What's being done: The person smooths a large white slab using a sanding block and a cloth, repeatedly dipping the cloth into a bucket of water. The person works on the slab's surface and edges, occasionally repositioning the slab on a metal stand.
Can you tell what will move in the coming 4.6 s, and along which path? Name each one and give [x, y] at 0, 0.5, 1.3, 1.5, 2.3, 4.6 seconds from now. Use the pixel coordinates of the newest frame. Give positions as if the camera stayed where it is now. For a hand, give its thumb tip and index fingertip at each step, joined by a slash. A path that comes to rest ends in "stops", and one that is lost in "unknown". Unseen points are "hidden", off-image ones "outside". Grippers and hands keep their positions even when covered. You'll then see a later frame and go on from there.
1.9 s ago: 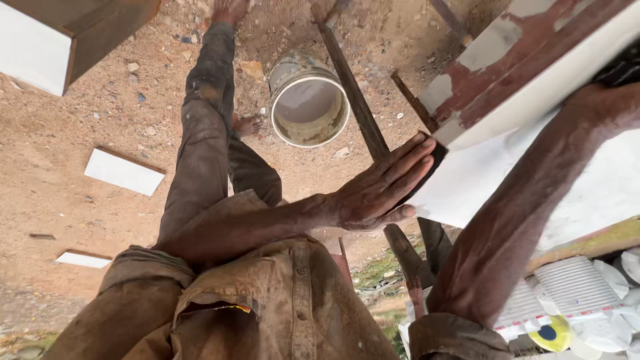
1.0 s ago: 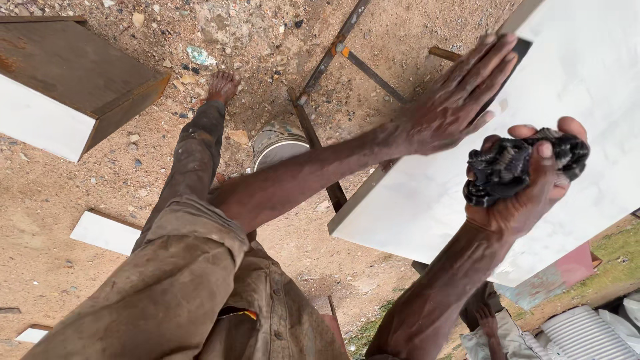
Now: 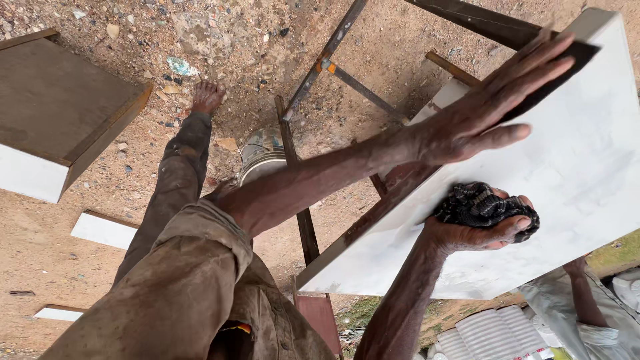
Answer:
black sandpaper piece: [562, 70] [533, 107] [566, 97] [474, 161] [530, 117] [468, 140]
dark striped cloth: [485, 208] [485, 217] [480, 221] [476, 219] [475, 216] [474, 182]
left hand: [519, 138]/[555, 74] [495, 158]/[519, 98] [516, 151]/[548, 97] [460, 175]/[493, 156] [489, 170]/[516, 128] [470, 172]/[492, 124]
right hand: [528, 222]/[523, 199] [522, 232]/[523, 204] [522, 235]/[519, 210] [517, 241]/[513, 215] [508, 229]/[509, 205] [508, 197]/[509, 169]

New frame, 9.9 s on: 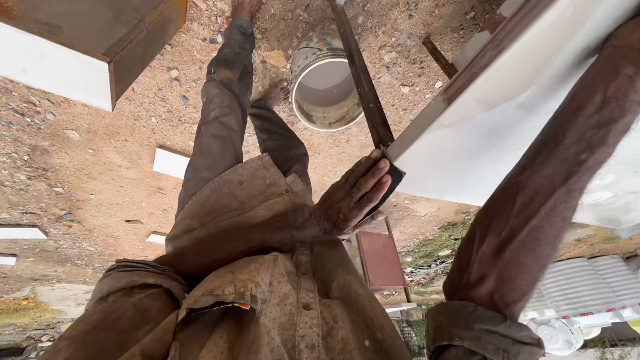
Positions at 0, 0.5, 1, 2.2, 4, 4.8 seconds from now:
black sandpaper piece: [390, 180] [393, 171] hidden outside [384, 164] [291, 119]
dark striped cloth: hidden hidden outside outside hidden [309, 137]

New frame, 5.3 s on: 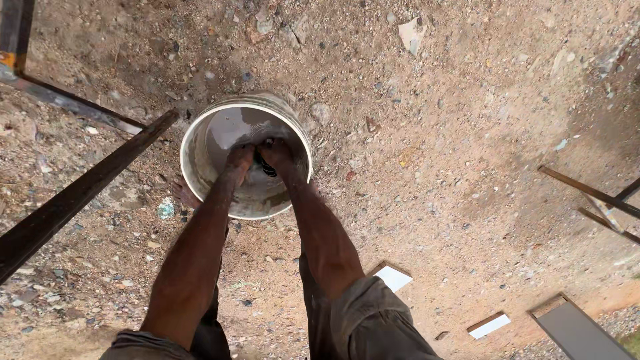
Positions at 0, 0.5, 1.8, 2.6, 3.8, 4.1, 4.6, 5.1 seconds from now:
black sandpaper piece: [243, 201] [225, 178] [126, 276] [139, 260] hidden hidden hidden hidden
dark striped cloth: [266, 160] [258, 176] outside outside hidden hidden hidden hidden
left hand: [261, 132]/[257, 131] [231, 179]/[242, 160] [114, 298]/[140, 253] [129, 282]/[152, 241] unknown
right hand: [244, 134]/[267, 122] [242, 163]/[255, 140] outside outside unknown

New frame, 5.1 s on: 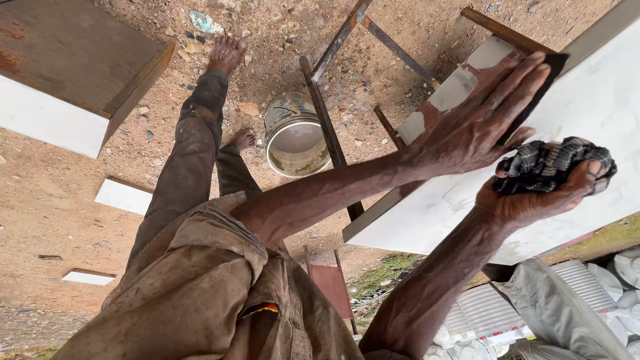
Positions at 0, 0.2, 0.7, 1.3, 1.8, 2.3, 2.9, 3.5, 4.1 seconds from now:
black sandpaper piece: [543, 82] [499, 125] [618, 53] hidden hidden hidden [515, 151] [558, 98] hidden
dark striped cloth: [550, 166] [539, 167] [537, 173] [530, 177] [533, 169] [522, 179] [530, 187] [529, 187] [532, 194]
left hand: [528, 146]/[529, 84] [509, 152]/[514, 100] [588, 114]/[624, 41] outside outside [626, 93]/outside [538, 175]/[574, 116] [554, 144]/[598, 84] unknown
right hand: [588, 172]/[563, 161] [584, 178]/[575, 155] [572, 188]/[570, 160] [556, 205]/[564, 177] [565, 192]/[546, 162] [551, 195]/[548, 164] [556, 205]/[556, 170] [562, 208]/[550, 173] [549, 221]/[575, 202]

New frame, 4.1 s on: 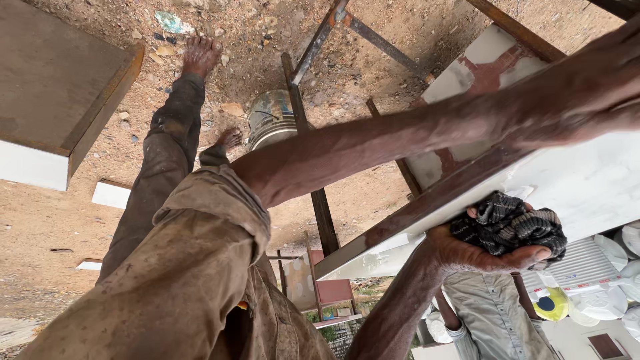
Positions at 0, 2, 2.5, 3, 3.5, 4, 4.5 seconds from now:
black sandpaper piece: hidden [353, 259] [408, 225] [425, 211] outside outside outside
dark striped cloth: [510, 227] hidden hidden [514, 181] [505, 206] [499, 215] [495, 217]

